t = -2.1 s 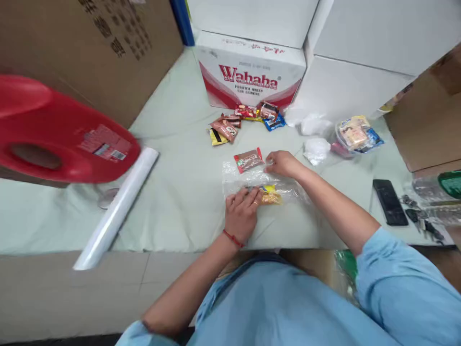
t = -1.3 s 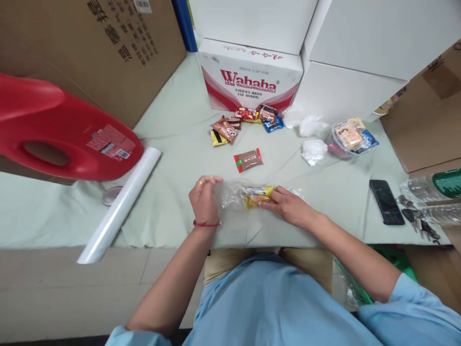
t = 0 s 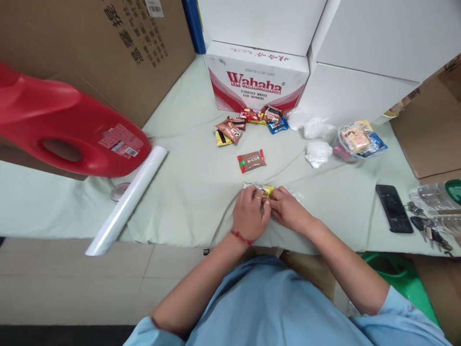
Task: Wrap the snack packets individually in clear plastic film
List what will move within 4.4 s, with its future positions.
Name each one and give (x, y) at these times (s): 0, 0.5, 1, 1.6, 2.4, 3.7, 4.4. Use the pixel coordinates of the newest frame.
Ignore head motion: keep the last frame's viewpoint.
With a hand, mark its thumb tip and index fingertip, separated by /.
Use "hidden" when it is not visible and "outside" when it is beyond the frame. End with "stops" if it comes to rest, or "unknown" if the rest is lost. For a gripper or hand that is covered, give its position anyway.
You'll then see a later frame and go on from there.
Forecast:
yellow snack packets: (265, 194) (263, 193) (269, 192) (276, 190) (281, 208) (372, 135) (384, 124)
clear plastic film sheet: (259, 191) (277, 197) (276, 193) (275, 189) (278, 208) (370, 136) (382, 125)
left hand: (265, 203)/(266, 194) (262, 209)/(267, 192) (259, 214)/(262, 208) (231, 224)/(237, 221) (286, 212)/(279, 202) (244, 215)/(248, 209) (243, 217)/(246, 212)
right hand: (267, 207)/(262, 209) (294, 199)/(295, 199) (243, 183)/(246, 179) (251, 189)/(248, 187) (291, 206)/(286, 195) (382, 110)/(373, 112) (376, 126)/(377, 120)

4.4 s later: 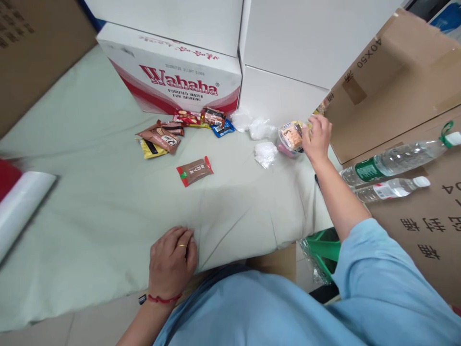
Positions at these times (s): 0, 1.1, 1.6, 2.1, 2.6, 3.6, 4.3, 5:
yellow snack packets: (311, 125) (329, 111) stops
clear plastic film sheet: (311, 125) (330, 109) (330, 109) (330, 109) hidden hidden hidden hidden
clear plastic bowl of snacks: (292, 138) (318, 127) (319, 117) stops
crinkled clear plastic film piece: (241, 120) (241, 120) (241, 120) (241, 120) (243, 122) (284, 117) hidden hidden
crumpled plastic film wad: (261, 130) (261, 130) (261, 130) (261, 130) (261, 130) (261, 130) (249, 130) (257, 131)
right hand: (304, 127)/(306, 122) (317, 139)/(324, 136) (314, 126)/(320, 123) unknown

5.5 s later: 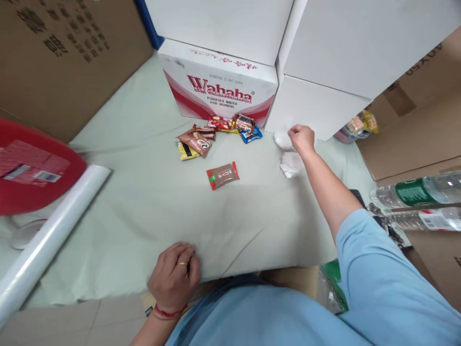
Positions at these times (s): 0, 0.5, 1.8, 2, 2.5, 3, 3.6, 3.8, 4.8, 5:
crinkled clear plastic film piece: hidden (267, 179) (250, 193) (247, 194) (240, 193) (235, 192) (244, 193) (248, 194) (242, 192) (240, 192)
left hand: (192, 251)/(197, 250) (217, 213)/(227, 213) (235, 197)/(229, 198) (227, 193)/(224, 194) (235, 198)/(226, 201) (222, 189)/(217, 198) (225, 192)/(222, 198) (226, 191)/(220, 195) (237, 202)/(240, 207) (234, 198)/(234, 211)
right hand: (291, 133)/(288, 134) (275, 173)/(279, 173) (268, 184)/(267, 184) (263, 186)/(263, 188) (268, 184)/(268, 187) (253, 199)/(256, 199) (260, 189)/(267, 185) (267, 190)/(272, 191) (245, 205)/(250, 192) (245, 207)/(245, 204)

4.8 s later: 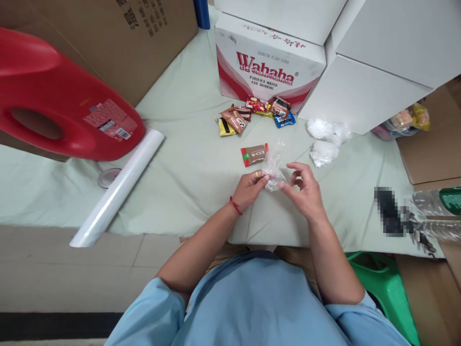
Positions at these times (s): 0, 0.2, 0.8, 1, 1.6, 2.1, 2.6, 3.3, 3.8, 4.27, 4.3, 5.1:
crinkled clear plastic film piece: (273, 170) (272, 170) (272, 167) (270, 165) (274, 166) (279, 174) (294, 175) (287, 180) (283, 186) (282, 192) (282, 192) (268, 188)
left hand: (272, 176)/(272, 182) (269, 173)/(266, 185) (270, 175)/(267, 173) (270, 181)/(267, 171) (273, 178)/(269, 178) (264, 181)/(260, 180) (256, 184)/(246, 185) (256, 185)/(247, 177) (252, 174)/(246, 178) (254, 179)/(248, 185) (253, 180)/(247, 185) (233, 173)/(226, 178)
right hand: (281, 179)/(285, 169) (278, 182)/(278, 180) (274, 181)/(272, 183) (275, 179)/(274, 178) (277, 177)/(276, 178) (301, 169)/(302, 171) (335, 188)/(336, 189) (273, 201)/(266, 193) (289, 197)/(282, 196) (272, 175)/(268, 175) (272, 175)/(269, 176) (294, 216)/(279, 214)

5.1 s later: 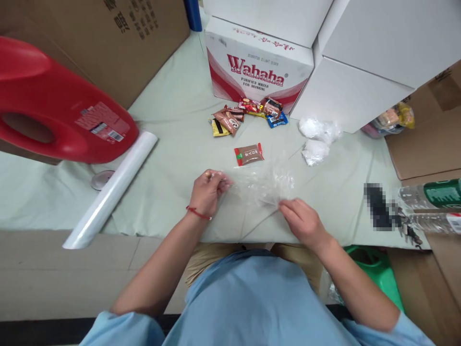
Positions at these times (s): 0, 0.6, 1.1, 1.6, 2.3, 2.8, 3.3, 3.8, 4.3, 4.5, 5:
crinkled clear plastic film piece: (261, 186) (264, 215) (269, 202) (266, 201) (272, 196) (265, 197) (268, 201) (267, 203) (266, 208) (263, 202) (261, 203)
brown snack packet with red ends: (249, 154) (249, 154) (249, 154) (249, 154) (249, 154) (249, 154) (249, 154) (249, 154) (252, 151) (271, 133) (259, 189)
red snack packet: (250, 106) (250, 106) (250, 106) (250, 106) (248, 104) (254, 114) (259, 130) (251, 151) (249, 159) (265, 141) (256, 196)
left hand: (227, 173)/(220, 178) (242, 210)/(232, 180) (237, 173)/(230, 169) (242, 192)/(248, 177) (239, 193)/(242, 177) (239, 193)/(242, 177) (240, 196)/(242, 180) (238, 207)/(238, 189) (238, 209)/(236, 191) (238, 209)/(235, 190) (236, 199)/(233, 183)
right hand: (285, 213)/(272, 211) (293, 199)/(298, 183) (306, 182)/(306, 178) (288, 209)/(283, 192) (258, 112)/(256, 103) (257, 121)/(259, 110) (261, 126)/(260, 125) (251, 146)/(246, 147) (253, 156)/(254, 154) (269, 144)/(272, 139) (265, 199)/(258, 188)

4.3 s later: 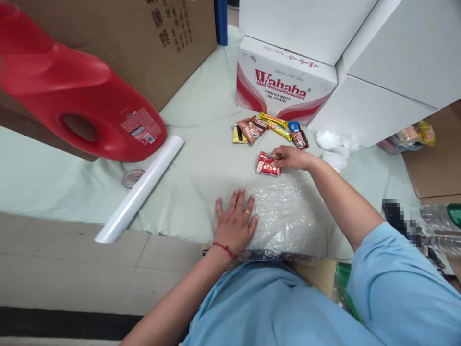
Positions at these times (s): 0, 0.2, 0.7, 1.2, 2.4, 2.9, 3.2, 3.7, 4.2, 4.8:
crinkled clear plastic film piece: (285, 216) (282, 210) (280, 211) (280, 212) (279, 211) (278, 208) (282, 197) (275, 192) (284, 193) (277, 193)
brown snack packet with red ends: (271, 159) (291, 142) (276, 196) (279, 195) (277, 200) (279, 200) (279, 200) (275, 200) (269, 200) (279, 200)
red snack packet: (268, 166) (286, 150) (275, 203) (274, 202) hidden hidden hidden hidden hidden hidden
left hand: (256, 214)/(254, 196) (256, 215)/(253, 196) (254, 205)/(251, 188) (253, 205)/(251, 188) (246, 206)/(243, 184) (238, 236)/(245, 229) (250, 195)/(244, 198) (254, 181)/(249, 181) (285, 234)/(297, 228) (275, 206)/(275, 192)
right hand: (272, 163)/(272, 161) (290, 153)/(292, 149) (283, 207)/(276, 196) (278, 206)/(277, 182) (281, 215)/(282, 191) (314, 251)/(305, 246) (322, 207)/(314, 209) (295, 200)/(284, 194) (276, 201)/(266, 193) (280, 195)/(272, 185)

